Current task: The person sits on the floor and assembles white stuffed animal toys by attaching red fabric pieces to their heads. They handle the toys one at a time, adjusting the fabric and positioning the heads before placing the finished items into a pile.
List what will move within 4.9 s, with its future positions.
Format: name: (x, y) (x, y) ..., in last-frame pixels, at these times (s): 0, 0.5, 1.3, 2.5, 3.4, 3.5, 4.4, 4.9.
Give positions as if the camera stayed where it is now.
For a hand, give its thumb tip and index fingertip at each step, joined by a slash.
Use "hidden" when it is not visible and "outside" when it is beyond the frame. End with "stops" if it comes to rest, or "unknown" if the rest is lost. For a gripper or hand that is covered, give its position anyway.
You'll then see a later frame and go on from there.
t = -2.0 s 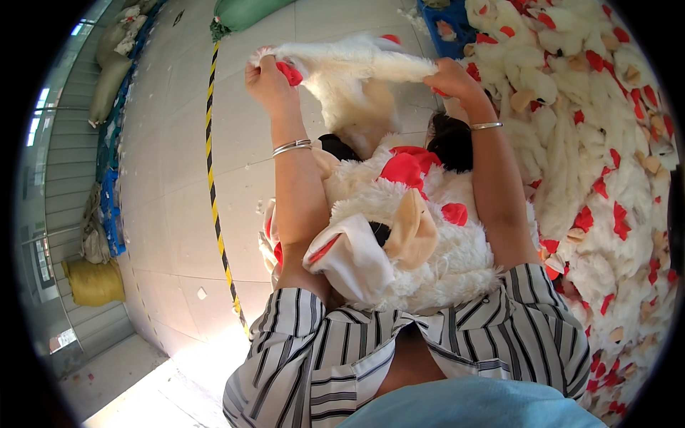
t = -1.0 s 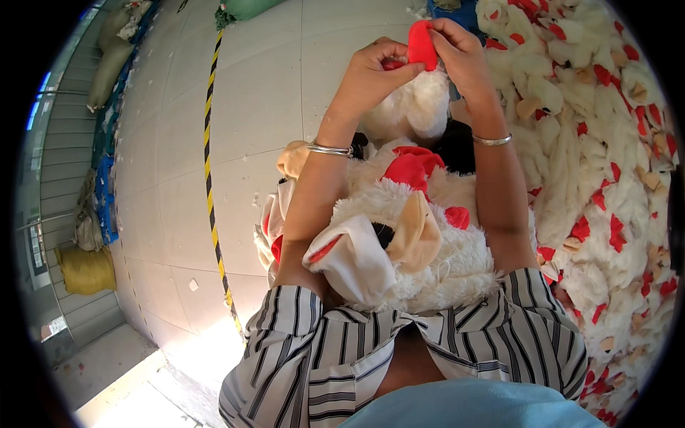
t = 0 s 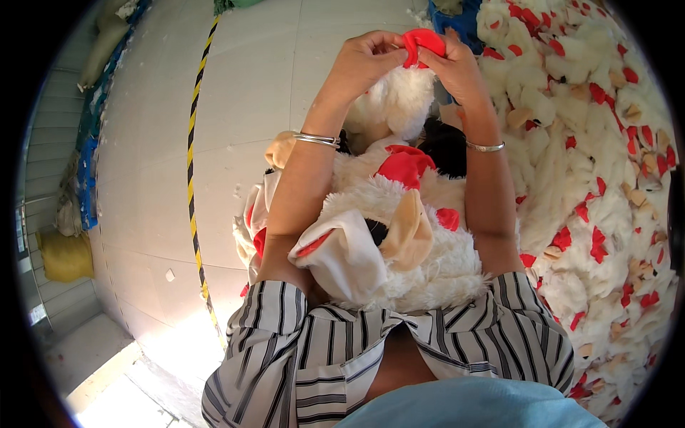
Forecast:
white plush toy skin with red feet: (400, 94) (393, 94) (393, 88) (385, 92) (377, 81) (385, 88) hidden hidden
left hand: (403, 52)/(405, 45) (390, 60)/(384, 59) (383, 35)/(388, 37) (358, 34)/(367, 50) (350, 15)/(368, 31) (367, 20)/(381, 40) (337, 21)/(347, 16) (340, 17)/(353, 15)
right hand: (417, 50)/(414, 45) (420, 49)/(430, 43) (406, 51)/(409, 51) (408, 56)/(410, 62) (381, 90)/(385, 78) (362, 101)/(366, 87) (338, 170)/(344, 169) (334, 162)/(341, 156)

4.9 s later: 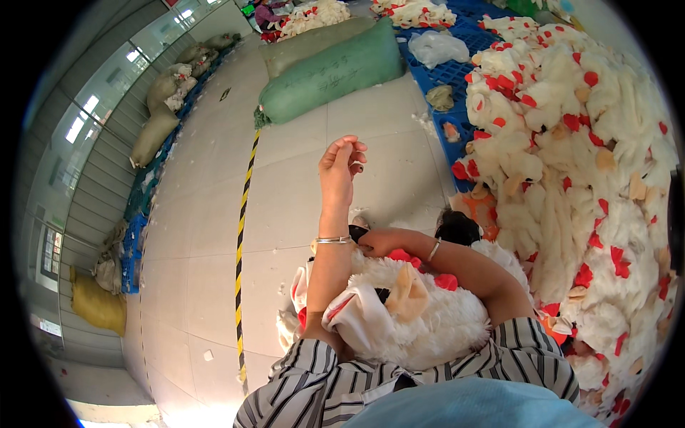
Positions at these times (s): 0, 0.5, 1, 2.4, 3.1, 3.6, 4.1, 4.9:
white plush toy skin with red feet: hidden hidden hidden (411, 118) (363, 187) (378, 193) (385, 208) (409, 187)
left hand: (347, 143)/(356, 139) (362, 144)/(372, 142) (361, 159)/(371, 157) (398, 179)/(401, 179) (335, 174)/(346, 166) (354, 171)/(369, 171) (350, 165)/(377, 171) (378, 189)/(383, 187)
right hand: (363, 256)/(368, 251) (385, 237)/(397, 237) (392, 238)/(393, 231) (419, 111)/(412, 111) (383, 181)/(373, 177) (386, 176)/(377, 170) (383, 175)/(376, 178) (432, 134)/(426, 136)

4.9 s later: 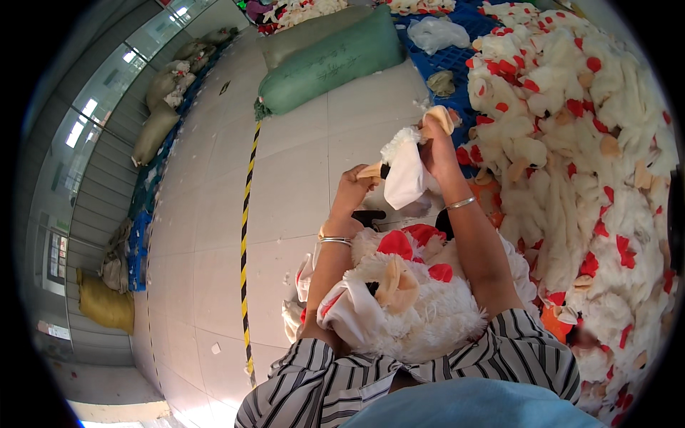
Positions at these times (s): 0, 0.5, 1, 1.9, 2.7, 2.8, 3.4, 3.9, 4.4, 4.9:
white plush toy skin with red feet: (405, 171) (392, 179) (397, 179) (394, 198) (386, 206) (386, 206) (388, 208) (396, 201) (377, 200) (392, 189)
left hand: (373, 174)/(378, 172) (333, 161)/(340, 156) (328, 166)/(333, 164) (373, 159)/(384, 162) (366, 159)/(376, 162) (366, 159)/(375, 161) (377, 163)/(385, 166) (396, 189)/(399, 187) (363, 156)/(362, 169) (376, 162)/(381, 169)
right hand: (427, 116)/(420, 118) (431, 129)/(425, 130) (436, 127)/(428, 120) (389, 153)/(380, 144) (380, 164)/(374, 160) (380, 165)/(374, 161) (394, 150)/(396, 145) (411, 133)/(414, 131) (370, 170)/(373, 163) (408, 135)/(412, 134)

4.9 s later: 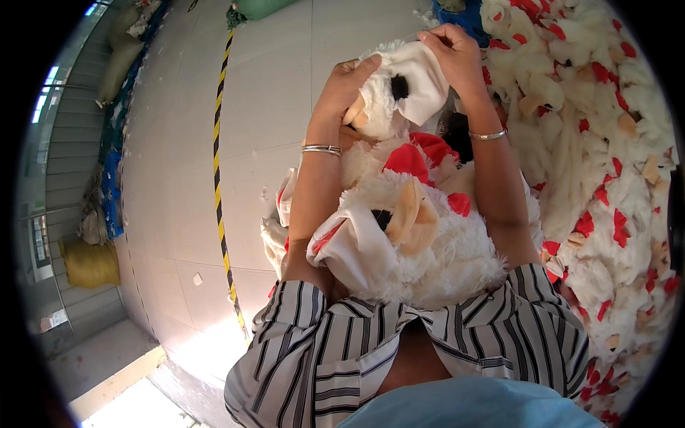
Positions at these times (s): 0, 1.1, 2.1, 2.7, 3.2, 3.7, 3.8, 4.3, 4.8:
white plush toy skin with red feet: (396, 94) (379, 80) (387, 78) (381, 76) (422, 65) (381, 80) (383, 78) (362, 102) (368, 84)
left hand: (380, 61)/(383, 70) (343, 41)/(357, 45) (361, 48)/(372, 51) (334, 49)/(344, 42) (421, 105)/(410, 110) (294, 63)/(295, 57) (292, 63)/(289, 56) (304, 58)/(309, 56) (326, 42)/(343, 37)
right hand: (423, 35)/(428, 35) (410, 54)/(403, 61) (418, 43)/(407, 48) (413, 61)/(409, 60) (441, 35)/(433, 31) (453, 59)/(461, 51) (458, 63)/(465, 58) (457, 49)/(456, 51) (375, 124)/(380, 113)

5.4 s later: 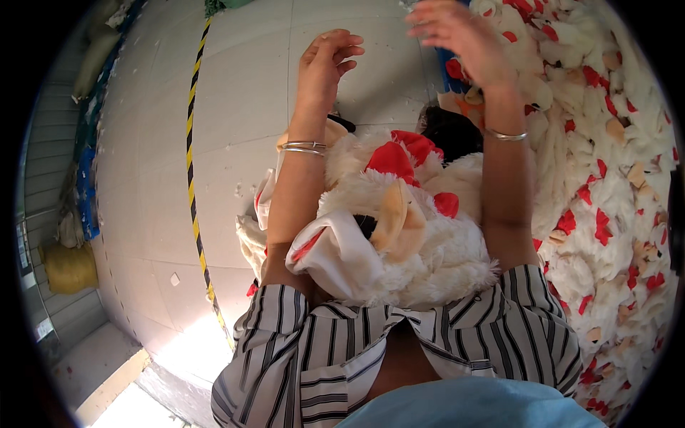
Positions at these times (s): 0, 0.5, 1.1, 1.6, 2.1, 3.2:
white plush toy skin with red feet: hidden (346, 119) (476, 96) (365, 81) (285, 93) (363, 68)
left hand: (330, 37)/(343, 37) (325, 30)/(335, 28) (444, 110)/(443, 104) (329, 51)/(336, 44) (178, 79)/(184, 62) (273, 51)/(283, 62)
right hand: (444, 34)/(421, 21) (357, 114)/(357, 106) unknown

